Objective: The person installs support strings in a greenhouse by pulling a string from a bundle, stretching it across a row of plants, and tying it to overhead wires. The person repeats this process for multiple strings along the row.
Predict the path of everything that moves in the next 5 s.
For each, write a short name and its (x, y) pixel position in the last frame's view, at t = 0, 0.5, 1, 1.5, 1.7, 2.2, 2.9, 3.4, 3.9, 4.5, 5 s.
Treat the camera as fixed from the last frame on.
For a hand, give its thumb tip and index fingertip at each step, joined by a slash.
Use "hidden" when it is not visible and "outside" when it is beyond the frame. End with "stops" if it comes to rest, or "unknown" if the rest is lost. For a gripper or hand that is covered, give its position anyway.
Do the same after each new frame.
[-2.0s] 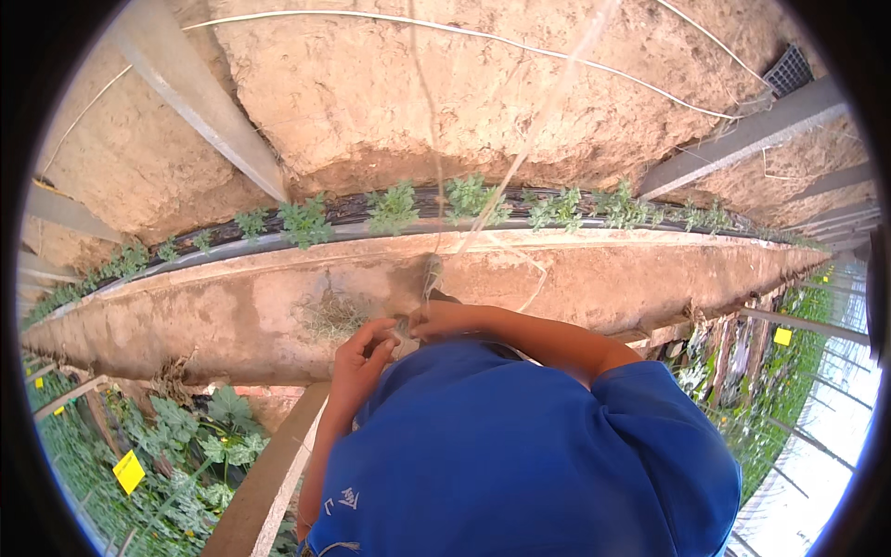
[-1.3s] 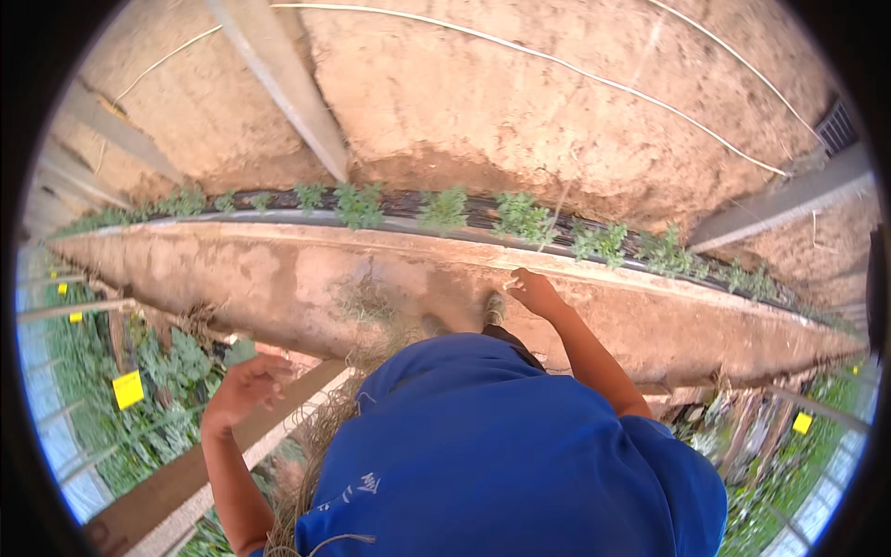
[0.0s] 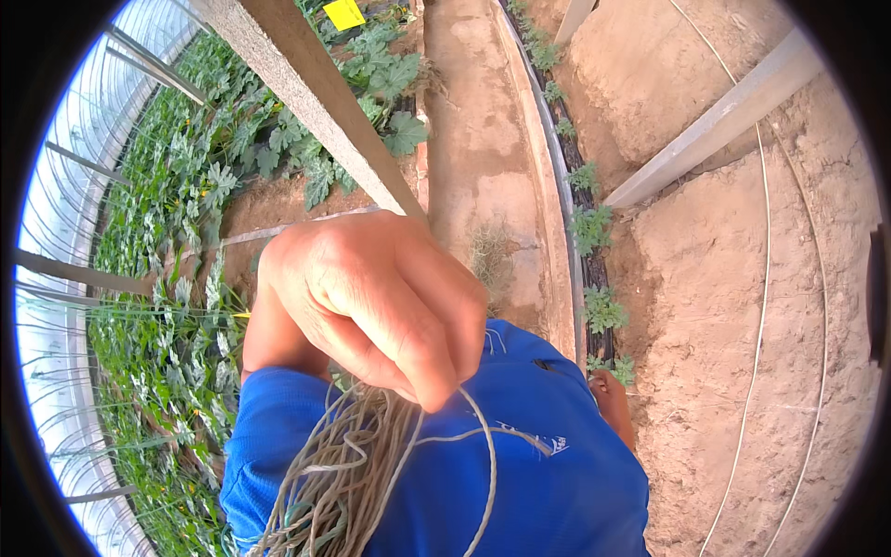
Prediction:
thin beige string: (487, 439) (516, 121) (647, 167) (625, 96) (618, 94) (678, 349) (560, 186) (668, 72) hidden hidden hidden
left hand: (420, 404)/(419, 404) (581, 58)/(585, 55) (631, 84)/(638, 78) unknown
right hand: (590, 384)/(593, 374) (618, 250)/(612, 230) (673, 188)/(639, 200) (764, 267)/(756, 276) (788, 290)/(782, 305) (768, 409)/(759, 414) (611, 211)/(605, 187) (737, 124)/(732, 128) unknown

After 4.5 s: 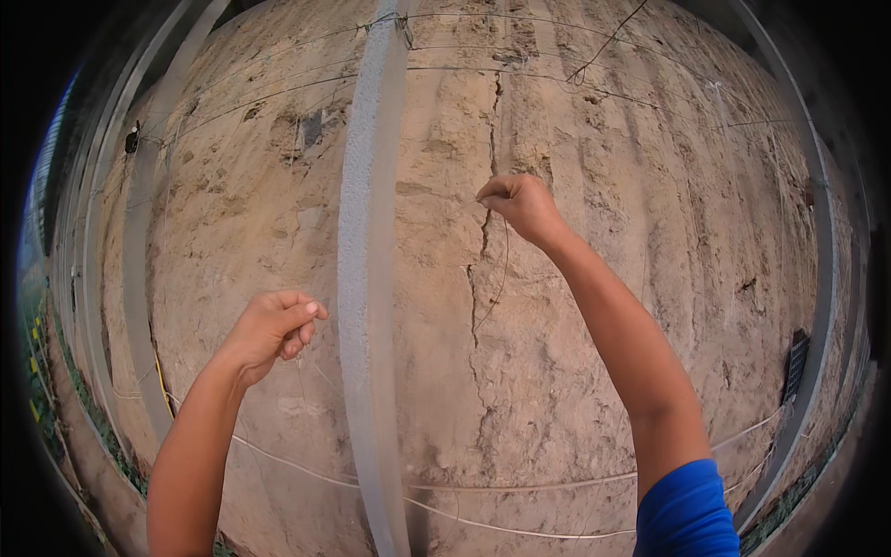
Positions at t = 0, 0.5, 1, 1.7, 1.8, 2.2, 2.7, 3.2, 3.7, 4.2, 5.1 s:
thin beige string: (498, 272) (387, 106) (472, 215) (553, 203) (565, 221) (533, 353) (512, 343) (498, 186) (491, 179) (501, 167) (505, 93)
left hand: (319, 305)/(320, 316) (370, 260)/(376, 260) (380, 298)/(383, 296) (401, 270)/(404, 269) (402, 273)/(403, 269) (402, 283)/(395, 280) (407, 291)/(393, 284) (413, 293)/(401, 283) (408, 285)/(397, 288) stops
right hand: (485, 201)/(480, 196) (438, 156)/(436, 164) (563, 115)/(562, 115) (687, 108)/(684, 104) (724, 88)/(724, 81) (813, 234)/(827, 205) (750, 83)/(752, 58) (550, 79)/(578, 68) (520, 57)/(519, 55) (539, 16)/(530, 22) (535, 29)/(534, 36)

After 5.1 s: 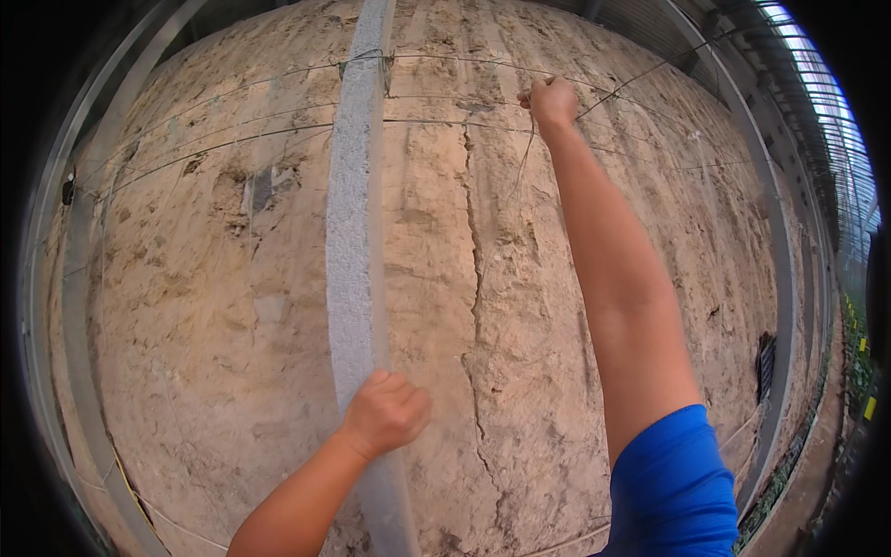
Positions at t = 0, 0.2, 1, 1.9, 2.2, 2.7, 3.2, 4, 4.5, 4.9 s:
thin beige string: (523, 167) (550, 263) (598, 348) (534, 326) (467, 253) (521, 287) (460, 261) (550, 214) (603, 334) (572, 439)
left hand: (419, 400)/(416, 407) (420, 402)/(412, 411) (417, 400)/(411, 410) (417, 402)/(410, 412) (412, 398)/(410, 406) (418, 395)/(412, 404) (423, 397)/(414, 405) (561, 459)/(555, 436) (588, 421)/(584, 409) (583, 386)/(579, 395)
right hand: (537, 83)/(534, 90) (567, 52)/(563, 57) (600, 48)/(598, 48) (497, 105)/(491, 108) (458, 192)/(456, 196) (510, 181)/(508, 186) (433, 165)/(438, 174) (559, 170)/(550, 178) (591, 294)/(575, 292) (575, 439)/(560, 450)

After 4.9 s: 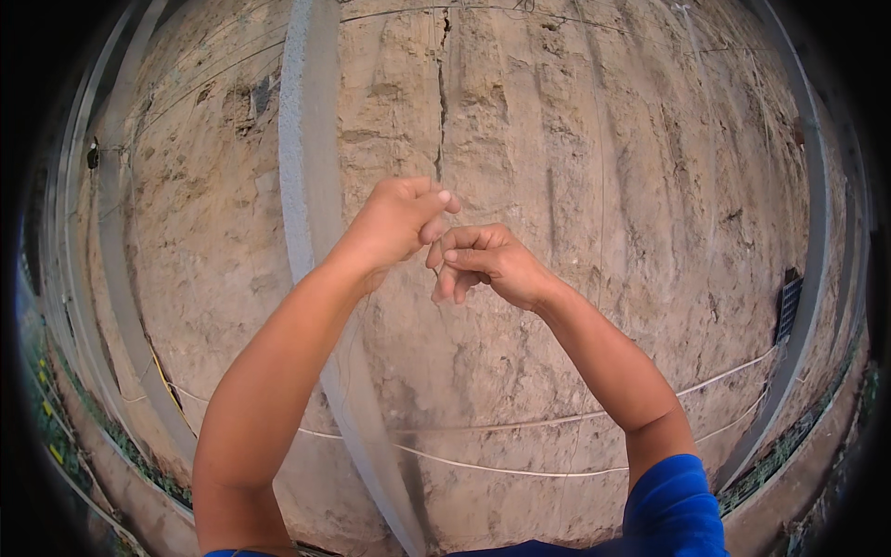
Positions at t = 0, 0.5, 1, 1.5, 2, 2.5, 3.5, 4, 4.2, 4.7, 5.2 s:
thin beige string: (443, 251) (410, 183) (429, 193) (440, 158) (442, 130) (470, 183) (452, 177) (459, 150) (461, 151) (448, 160) (446, 238)
left hand: (445, 192)/(454, 207) (406, 206)/(414, 221) (422, 223)/(425, 233) (430, 162)/(433, 149) (462, 119)/(469, 109) (442, 145)/(459, 130) (466, 130)/(467, 114) (470, 102)/(459, 104) (474, 115)/(455, 113) (459, 117)/(439, 112) (431, 193)/(424, 199)
right hand: (445, 251)/(435, 263) (414, 144)/(408, 154) (430, 152)/(435, 157) (444, 145)/(447, 153) (442, 133)/(443, 131) (442, 126)/(445, 128) (471, 103)/(470, 101) (476, 98)/(472, 101) (473, 105)/(470, 107) (465, 112)/(458, 115) (436, 191)/(448, 197)

